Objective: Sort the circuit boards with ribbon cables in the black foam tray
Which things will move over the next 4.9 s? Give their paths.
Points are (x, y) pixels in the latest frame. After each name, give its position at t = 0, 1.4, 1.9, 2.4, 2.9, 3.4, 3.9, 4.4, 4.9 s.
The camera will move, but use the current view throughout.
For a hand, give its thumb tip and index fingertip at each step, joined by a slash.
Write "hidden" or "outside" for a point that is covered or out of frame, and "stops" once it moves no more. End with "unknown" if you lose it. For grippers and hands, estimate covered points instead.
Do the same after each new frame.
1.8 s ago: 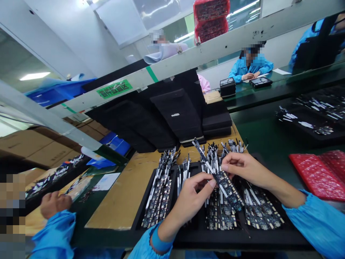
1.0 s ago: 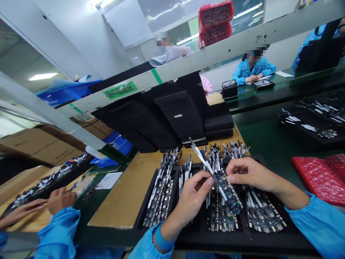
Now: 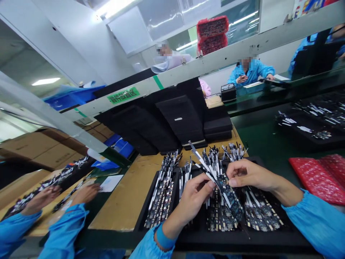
bunch of circuit boards with ribbon cables: (229, 196) (227, 194) (225, 197) (226, 199) (225, 200) (225, 200) (218, 188) (221, 189) (224, 194)
right hand: (226, 193)/(232, 185) (220, 183)/(225, 178) (223, 188)/(226, 180) (220, 181)/(225, 179) (222, 185)/(226, 180) (222, 184)/(228, 179) (225, 199)/(219, 180) (224, 193)/(226, 184) (230, 201)/(230, 189)

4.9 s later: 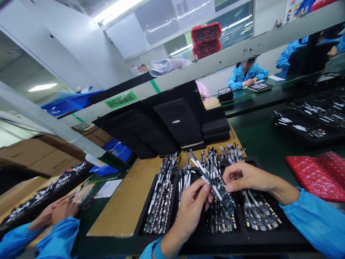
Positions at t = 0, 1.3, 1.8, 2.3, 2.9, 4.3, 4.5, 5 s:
bunch of circuit boards with ribbon cables: (223, 195) (225, 198) (224, 187) (223, 199) (211, 171) (212, 194) stops
left hand: (209, 187)/(213, 190) (210, 186)/(213, 192) (192, 197)/(199, 198) (209, 197)/(211, 195) (190, 186)/(193, 185) (200, 185)/(201, 184) stops
right hand: (228, 201)/(228, 190) (229, 198)/(225, 189) (223, 192)/(220, 180) (227, 200)/(204, 174) (228, 178)/(220, 167) (209, 186)/(207, 183) (205, 189)/(206, 182) (196, 185)/(207, 181)

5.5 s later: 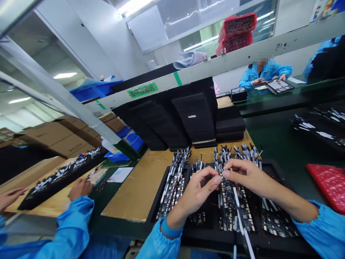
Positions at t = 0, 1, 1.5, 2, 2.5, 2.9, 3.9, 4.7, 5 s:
bunch of circuit boards with ribbon cables: (231, 193) (231, 150) (224, 168) (228, 176) (228, 178) (230, 179) (229, 180) (236, 170) (240, 173)
circuit board with ribbon cable: hidden hidden hidden hidden hidden hidden hidden (205, 170) (195, 198)
thin black stick tool: hidden (223, 137) (214, 154) (217, 157) hidden hidden hidden hidden (234, 153)
right hand: (217, 179)/(225, 179) (230, 155)/(233, 148) (224, 175)/(223, 164) (224, 162)/(221, 165) (224, 167)/(220, 160) (224, 174)/(227, 169) (226, 186)/(227, 171) (232, 160)/(232, 167) (234, 156)/(233, 160)

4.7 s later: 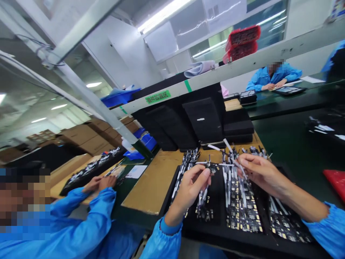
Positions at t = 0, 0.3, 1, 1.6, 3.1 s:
bunch of circuit boards with ribbon cables: (241, 170) (246, 173) (235, 187) (236, 188) (229, 183)
circuit board with ribbon cable: (212, 169) (203, 195) hidden hidden hidden
left hand: (208, 171)/(210, 178) (201, 190)/(201, 198) (223, 194)/(224, 189) (229, 189)/(232, 185) (221, 184)/(224, 186)
right hand: (237, 160)/(238, 168) (239, 157)/(239, 161) (222, 172)/(230, 175) (222, 172)/(230, 175) (223, 175)/(232, 178)

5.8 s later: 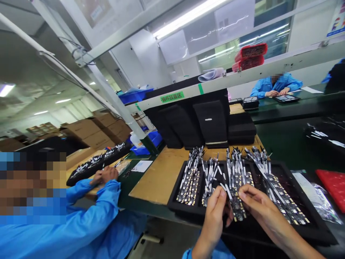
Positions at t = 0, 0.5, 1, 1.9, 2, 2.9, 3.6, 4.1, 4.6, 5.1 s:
bunch of circuit boards with ribbon cables: (237, 207) (257, 196) (249, 197) (234, 199) (233, 199) (235, 201) (234, 199) (249, 200) (250, 200) (238, 203)
circuit board with ribbon cable: hidden hidden hidden hidden hidden hidden hidden (219, 187) (214, 197) hidden
left hand: (226, 193)/(230, 201) (206, 175)/(209, 186) (210, 198)/(206, 208) (226, 192)/(229, 205) (225, 193)/(229, 205) (225, 196)/(232, 203) (226, 194)/(233, 205) (216, 186)/(217, 198) (211, 199)/(207, 205) (234, 201)/(237, 208)
right hand: (236, 220)/(237, 201) (251, 183)/(253, 188) (259, 213)/(254, 184) (237, 196)/(239, 202) (236, 201)/(239, 204) (246, 216)/(240, 206) (245, 211)/(238, 201) (251, 204)/(250, 195) (247, 197)/(246, 193) (240, 200)/(239, 200)

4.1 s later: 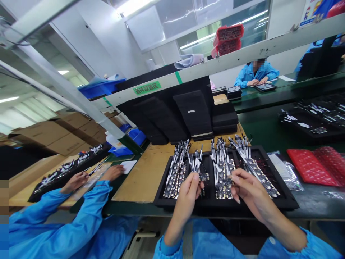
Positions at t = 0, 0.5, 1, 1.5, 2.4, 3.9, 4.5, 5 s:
bunch of circuit boards with ribbon cables: (231, 186) (231, 185) (221, 189) (223, 192) (226, 193) (196, 183) (199, 188) (199, 188)
circuit board with ribbon cable: (203, 178) (199, 187) hidden hidden hidden hidden hidden hidden
thin black stick tool: hidden hidden hidden hidden (236, 174) (249, 184) hidden hidden
left hand: (200, 177)/(202, 188) (196, 190)/(193, 196) (217, 189)/(219, 194) (220, 192)/(219, 206) (217, 191)/(220, 201) (196, 161)/(195, 163) (219, 215)/(220, 202) (246, 227)/(247, 214)
right hand: (232, 189)/(232, 181) (228, 183)/(228, 179) (222, 186)/(222, 186) (219, 193)/(229, 195) (231, 187)/(236, 194) (247, 223)/(246, 214) (281, 234)/(273, 237) (270, 219)/(256, 213)

